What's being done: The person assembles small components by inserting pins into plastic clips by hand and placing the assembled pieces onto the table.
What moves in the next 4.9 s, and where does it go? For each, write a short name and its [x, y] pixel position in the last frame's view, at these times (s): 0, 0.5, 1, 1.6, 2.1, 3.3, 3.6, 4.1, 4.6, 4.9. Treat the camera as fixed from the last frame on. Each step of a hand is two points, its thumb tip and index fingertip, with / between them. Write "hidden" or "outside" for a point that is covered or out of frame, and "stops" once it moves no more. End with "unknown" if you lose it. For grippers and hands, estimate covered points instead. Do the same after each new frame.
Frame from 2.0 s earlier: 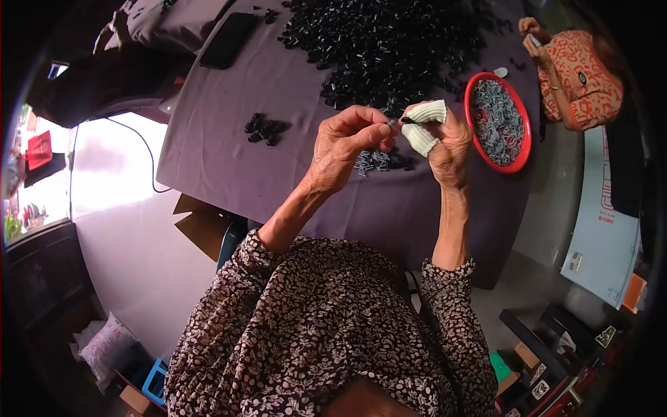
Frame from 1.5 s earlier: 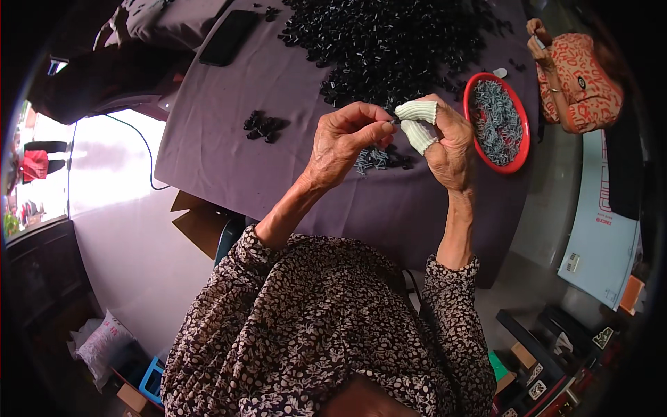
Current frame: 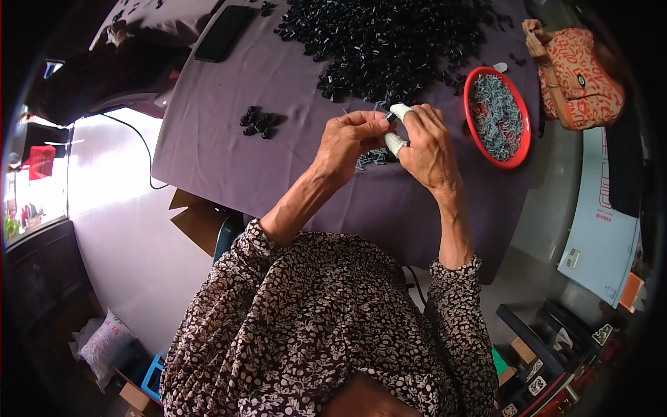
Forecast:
small black plastic clip: [391, 119] [394, 129] [395, 132] [400, 147] hidden hidden hidden hidden hidden hidden
left hand: [383, 118]/[387, 120] [391, 129]/[394, 132] [393, 135]/[395, 138] [397, 149]/[398, 152] [401, 156]/[402, 158] [274, 123]/[270, 115] [248, 121]/[240, 117] [282, 118]/[280, 107] [262, 127]/[260, 115] [340, 168]/[345, 158]
right hand: [397, 132]/[401, 119] [402, 144]/[403, 133] [402, 147]/[405, 139] [406, 157]/[409, 154] [403, 160]/[412, 159] [458, 177]/[467, 166] [436, 178]/[440, 170] stops

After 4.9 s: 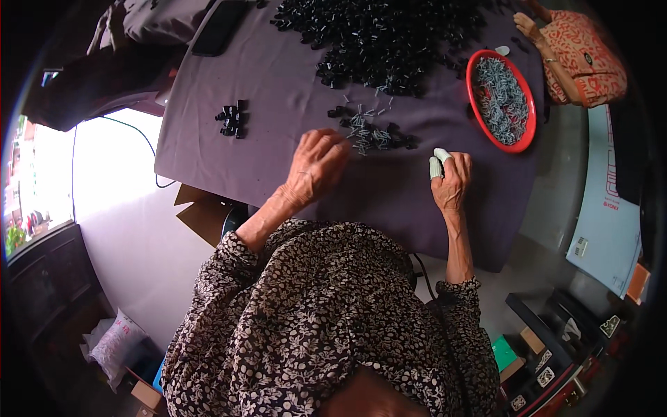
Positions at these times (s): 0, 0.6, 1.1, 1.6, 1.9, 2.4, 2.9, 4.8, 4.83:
small black plastic clip: hidden hidden hidden hidden hidden [367, 143] [372, 138] [375, 62] [373, 56]
left hand: [343, 155]/[347, 145] [348, 152]/[352, 139] [345, 142]/[346, 129] [336, 137]/[335, 129] [339, 128]/[338, 122] [363, 142]/[367, 149] [364, 134]/[369, 144] [369, 64]/[374, 60] [365, 58]/[371, 53]
right hand: [439, 160]/[442, 153] [380, 125]/[368, 116] [378, 110]/[370, 102] [360, 100]/[356, 95] [365, 101]/[364, 98] [377, 151]/[379, 142] [384, 148]/[382, 138] [403, 99]/[403, 89] [398, 106]/[398, 96]

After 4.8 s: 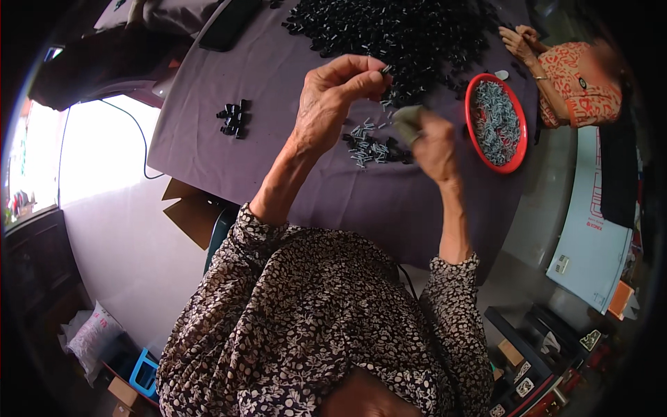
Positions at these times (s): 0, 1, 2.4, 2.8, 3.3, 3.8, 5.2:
small black plastic clip: [386, 73] [392, 76] [413, 102] [412, 101] [408, 100] [406, 100] hidden
left hand: [379, 74]/[384, 70] [379, 79]/[385, 76] [402, 106]/[407, 100] [402, 107]/[405, 100] [404, 102]/[407, 96] [399, 99]/[401, 103] [399, 147]/[400, 151]
right hand: [401, 122]/[401, 113] [423, 87]/[415, 78] [432, 103]/[422, 88] [435, 105]/[422, 85] [430, 102]/[419, 86] [414, 114]/[418, 95] [395, 149]/[407, 153]

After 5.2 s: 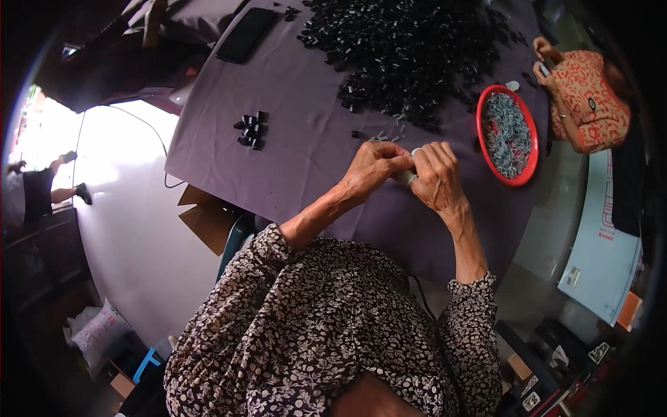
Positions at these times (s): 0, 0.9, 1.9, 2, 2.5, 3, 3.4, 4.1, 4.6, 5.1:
left hand: [411, 160]/[412, 164] [329, 142]/[328, 135] [359, 167]/[367, 157] [360, 163]/[369, 153] [357, 168]/[364, 157] [361, 177]/[366, 170] [360, 172]/[364, 166] [403, 150]/[409, 144] [415, 132]/[420, 130] [409, 140]/[416, 135]
right hand: [407, 162]/[419, 166] [427, 169]/[434, 159] [424, 145]/[423, 138] [430, 147]/[430, 139] [433, 149]/[427, 138] [417, 150]/[416, 143] [438, 146]/[434, 138] [432, 147]/[432, 142] [441, 148]/[436, 136] [431, 145]/[429, 120]

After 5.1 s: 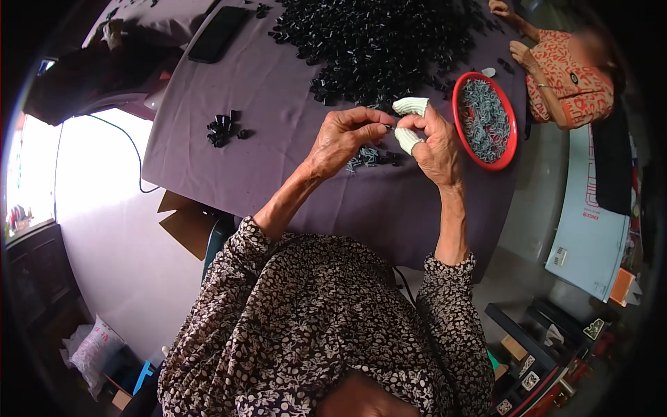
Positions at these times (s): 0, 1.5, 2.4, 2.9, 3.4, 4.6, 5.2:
small black plastic clip: [394, 127] [347, 80] [363, 94] [384, 104] stops
left hand: [383, 128]/[390, 124] [338, 82]/[346, 77] [354, 92]/[360, 90] [373, 103]/[380, 101] [379, 104]/[385, 102] stops
right hand: [406, 132]/[403, 107] [394, 132]/[386, 125] [382, 143]/[381, 138] [420, 117]/[415, 102] [400, 119]/[399, 99] [391, 117]/[397, 106] [393, 116]/[396, 105]

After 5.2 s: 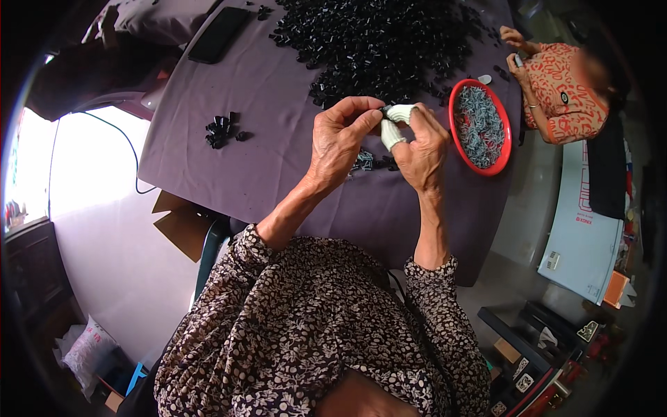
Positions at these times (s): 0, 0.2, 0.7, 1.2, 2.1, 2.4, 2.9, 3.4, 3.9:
small black plastic clip: [385, 111] [387, 109] [393, 113] [393, 112] [390, 127] [393, 136] [393, 146] hidden hidden
left hand: [378, 112]/[381, 105] [377, 112]/[383, 108] [387, 115]/[392, 111] [387, 118]/[392, 111] [383, 125]/[386, 129] [390, 136]/[392, 139] [391, 150]/[389, 154] [389, 161]/[386, 162] [388, 171]/[385, 175]
right hand: [391, 122]/[395, 112] [412, 116]/[407, 107] [411, 117]/[405, 103] [404, 117]/[401, 105] [397, 139]/[399, 129] [396, 148]/[401, 139] [386, 156]/[400, 151] [389, 161]/[400, 164] [390, 173]/[396, 173]

